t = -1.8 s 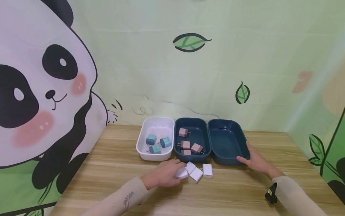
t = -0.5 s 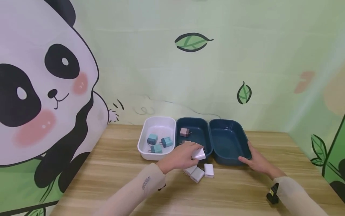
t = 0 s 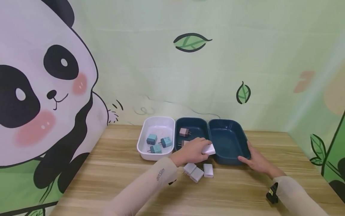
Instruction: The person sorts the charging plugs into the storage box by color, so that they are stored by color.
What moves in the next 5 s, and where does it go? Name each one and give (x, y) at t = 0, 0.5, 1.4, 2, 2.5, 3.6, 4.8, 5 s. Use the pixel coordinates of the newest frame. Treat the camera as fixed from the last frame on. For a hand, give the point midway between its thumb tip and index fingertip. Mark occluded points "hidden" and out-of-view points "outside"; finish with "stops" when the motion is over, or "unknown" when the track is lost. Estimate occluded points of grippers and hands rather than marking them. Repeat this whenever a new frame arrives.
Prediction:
white charging plug: (209, 149) (214, 148) (218, 146) (222, 147) (223, 148) (226, 153) stops
left hand: (205, 146) (210, 145) (213, 143) (217, 144) (219, 144) (218, 144) (198, 159) (195, 161)

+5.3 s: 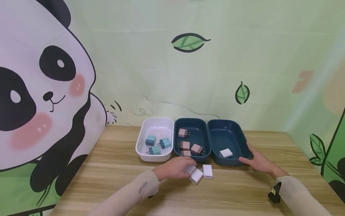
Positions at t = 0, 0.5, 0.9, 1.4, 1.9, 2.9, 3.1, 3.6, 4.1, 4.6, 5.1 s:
white charging plug: (190, 169) (189, 169) (189, 171) (187, 173) (185, 175) (184, 174) (185, 173) (186, 172) (191, 167) (196, 160) (203, 149)
left hand: (191, 165) (189, 166) (189, 167) (188, 168) (187, 171) (185, 170) (185, 169) (186, 167) (191, 163) (196, 155) (202, 146)

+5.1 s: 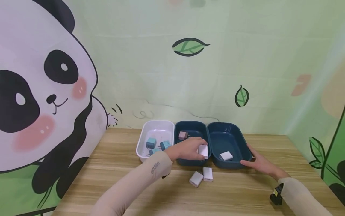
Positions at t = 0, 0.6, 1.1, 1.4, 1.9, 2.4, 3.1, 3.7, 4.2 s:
white charging plug: (203, 151) (212, 145) (217, 144) (217, 145) (217, 144) (218, 145) (219, 156) stops
left hand: (202, 149) (211, 142) (214, 142) (214, 141) (214, 141) (215, 142) (213, 141) (209, 147) (205, 156)

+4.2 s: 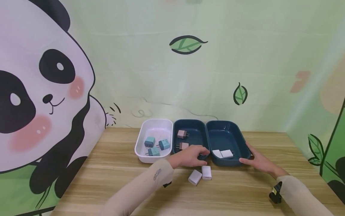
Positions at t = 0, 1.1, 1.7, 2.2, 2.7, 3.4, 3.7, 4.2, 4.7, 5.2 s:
white charging plug: (195, 177) (196, 176) (196, 176) (195, 177) (194, 176) (195, 175) (198, 173) (204, 161) (213, 152) (216, 146)
left hand: (204, 155) (195, 171) (196, 172) (193, 172) (193, 171) (193, 170) (196, 168) (203, 158) (209, 149) (213, 143)

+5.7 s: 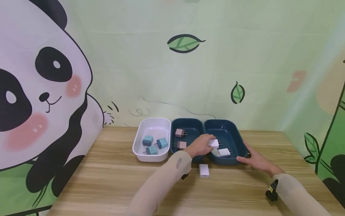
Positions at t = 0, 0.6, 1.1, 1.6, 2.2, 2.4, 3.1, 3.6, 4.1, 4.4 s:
left hand: (210, 140) (211, 139) (211, 138) (211, 138) (208, 138) (207, 140) (205, 151) (205, 159) (204, 166) (203, 167)

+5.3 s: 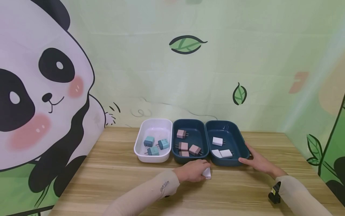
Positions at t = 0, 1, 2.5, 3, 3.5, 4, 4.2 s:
white charging plug: (206, 173) (208, 176) (216, 161) (218, 149) (219, 146) stops
left hand: (204, 167) (205, 172) (213, 156) (216, 147) (216, 144) stops

